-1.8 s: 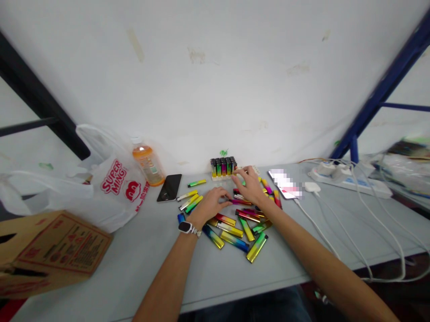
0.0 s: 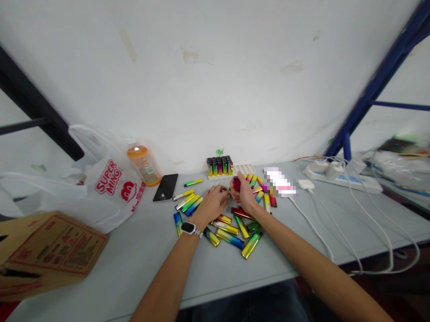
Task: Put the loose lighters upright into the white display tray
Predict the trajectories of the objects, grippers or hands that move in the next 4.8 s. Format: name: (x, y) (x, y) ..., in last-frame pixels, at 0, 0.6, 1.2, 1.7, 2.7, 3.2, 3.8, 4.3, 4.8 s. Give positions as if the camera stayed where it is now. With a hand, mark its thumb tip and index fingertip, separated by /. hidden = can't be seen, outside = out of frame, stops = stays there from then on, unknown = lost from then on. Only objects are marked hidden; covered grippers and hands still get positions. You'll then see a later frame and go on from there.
pink and gold lighter: (236, 184) (236, 174) (227, 168) stops
magenta and yellow lighter: hidden (229, 195) (225, 191) (216, 186) (232, 185) (233, 185) (231, 185) (220, 167) (220, 169)
left hand: (227, 200)/(231, 197) (220, 199)/(220, 198) (220, 193)/(219, 192) (221, 183)/(219, 183) (221, 188)/(222, 187) (218, 192)/(213, 187) (212, 189)/(217, 185) (210, 201)/(209, 199) (211, 194)/(213, 190)
right hand: (237, 172)/(233, 186) (231, 174)/(231, 171) (225, 168)/(223, 167) (228, 169)/(225, 164) (234, 174)/(230, 190) (234, 174)/(230, 190) (228, 177)/(228, 180) (219, 169)/(216, 164) (218, 168)/(217, 168)

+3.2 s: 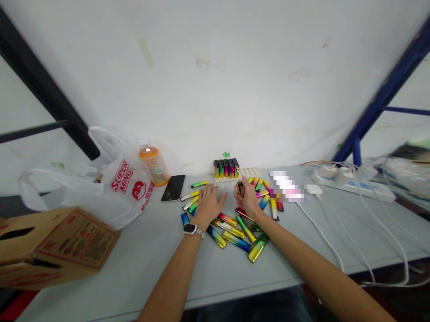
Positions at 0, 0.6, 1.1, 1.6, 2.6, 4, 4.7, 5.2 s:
magenta and yellow lighter: (241, 187) (239, 188) (227, 169) (227, 171) (232, 171) stops
blue and gold lighter: hidden hidden (213, 201) (216, 194) (227, 177) (240, 186) (235, 181) (225, 174)
green and gold lighter: (200, 184) (200, 184) (200, 184) (200, 184) (200, 184) (200, 184) (200, 184) (209, 188)
left hand: (225, 194)/(220, 188) (219, 190)/(225, 187) (217, 202)/(216, 201) (218, 196)/(220, 192) (222, 180)/(217, 184) (229, 187)/(229, 196) (214, 190)/(213, 181) (208, 193)/(213, 188)
right hand: (242, 177)/(238, 193) (236, 179)/(236, 182) (227, 171)/(224, 166) (225, 171)/(224, 170) (227, 177)/(228, 181) (243, 173)/(238, 192) (232, 179)/(233, 180) (225, 175)/(224, 171)

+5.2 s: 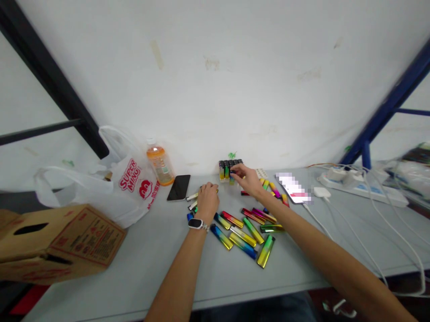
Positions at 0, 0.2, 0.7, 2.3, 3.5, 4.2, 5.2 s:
green and gold lighter: (215, 188) (219, 190) (221, 194) (238, 186) (246, 189) (229, 174) (222, 174)
silver and gold lighter: (193, 197) (193, 197) (193, 197) (193, 197) (193, 197) (193, 197) (216, 197)
left hand: (214, 193)/(219, 189) (215, 195)/(221, 193) (223, 201)/(227, 198) (239, 185)/(233, 176) (227, 195)/(227, 192) (219, 200)/(226, 196) (226, 195)/(214, 193)
right hand: (232, 175)/(231, 171) (228, 172)/(226, 170) (226, 172)/(223, 172) (243, 175)/(235, 192) (246, 177)/(241, 190) (228, 176)/(227, 172) (222, 173)/(222, 170)

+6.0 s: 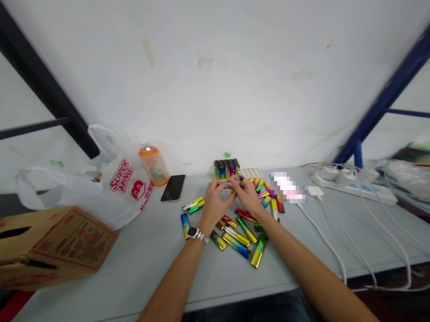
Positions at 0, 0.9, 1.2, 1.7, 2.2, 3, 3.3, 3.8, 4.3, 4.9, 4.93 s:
white display tray: (239, 175) (239, 175) (239, 175) (239, 175) (239, 175) (239, 175) (239, 175) (238, 176) (220, 178) (214, 179) (214, 179)
magenta and yellow lighter: (233, 171) (233, 171) (233, 171) (233, 171) (233, 171) (233, 171) (233, 171) (233, 171) (215, 173) (209, 174) (208, 174)
blue and gold lighter: (222, 172) (222, 172) (222, 172) (222, 172) (222, 172) (222, 172) (222, 172) (223, 172) (205, 174) (198, 176) (198, 176)
green and gold lighter: (217, 173) (217, 173) (217, 173) (217, 173) (217, 173) (217, 173) (217, 173) (217, 172) (200, 175) (193, 176) (192, 176)
silver and gold lighter: (240, 182) (245, 188) (243, 187) (253, 172) (242, 164) (241, 164) (240, 164) (240, 164) (224, 166) (218, 166) (218, 166)
left hand: (233, 191)/(232, 189) (232, 193)/(232, 196) (233, 193)/(233, 197) (239, 195)/(239, 199) (240, 196)/(240, 200) (239, 195)/(239, 200) (240, 195)/(240, 200) (254, 189)/(253, 180) (239, 190)/(236, 181) (233, 190)/(231, 184) (233, 190)/(231, 184)
right hand: (232, 179)/(229, 183) (245, 175)/(241, 193) (243, 178)/(240, 191) (249, 172)/(249, 171) (244, 163)/(241, 161) (245, 168)/(243, 157) (253, 170)/(255, 164) (254, 170)/(255, 165) (240, 173)/(240, 167) (237, 176)/(235, 168) (237, 177)/(236, 168)

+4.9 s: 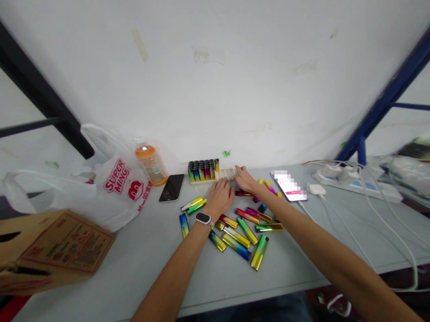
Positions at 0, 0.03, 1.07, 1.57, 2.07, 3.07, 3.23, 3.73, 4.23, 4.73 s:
green and gold lighter: hidden hidden (231, 175) hidden hidden (225, 164) stops
red and gold lighter: (228, 221) (228, 221) (228, 221) (228, 221) (228, 221) (232, 211) (232, 209) (223, 189) (227, 186) (236, 187)
left hand: (233, 190)/(231, 183) (233, 190)/(231, 183) (221, 183)/(227, 186) (229, 195)/(231, 199) (230, 197)/(232, 199) (227, 216)/(224, 211) (227, 214)/(224, 208) (221, 189)/(223, 184) (228, 188)/(222, 177) (231, 196)/(229, 189)
right hand: (236, 176)/(235, 167) (236, 176)/(235, 166) (230, 175)/(230, 178) unknown

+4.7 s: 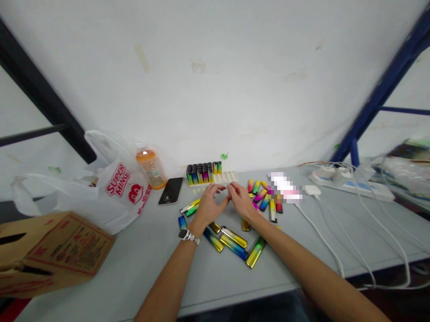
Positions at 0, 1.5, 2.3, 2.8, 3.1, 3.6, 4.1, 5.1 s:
red and gold lighter: (233, 189) (236, 180) (220, 168) stops
dark red and gold lighter: hidden hidden (224, 197) (213, 189) (218, 186) (236, 184) (240, 188) (234, 176)
left hand: (228, 197)/(226, 190) (230, 202)/(237, 196) (219, 202)/(223, 200) (220, 189)/(218, 193) (224, 187)/(222, 189) (224, 193)/(224, 187) (227, 196)/(227, 201) (216, 215)/(207, 211)
right hand: (227, 185)/(230, 195) (230, 181)/(231, 182) (219, 167)/(218, 167) (219, 169)/(218, 164) (226, 173)/(219, 179) (231, 179)/(230, 188) (241, 176)/(238, 193) (229, 175)/(230, 176)

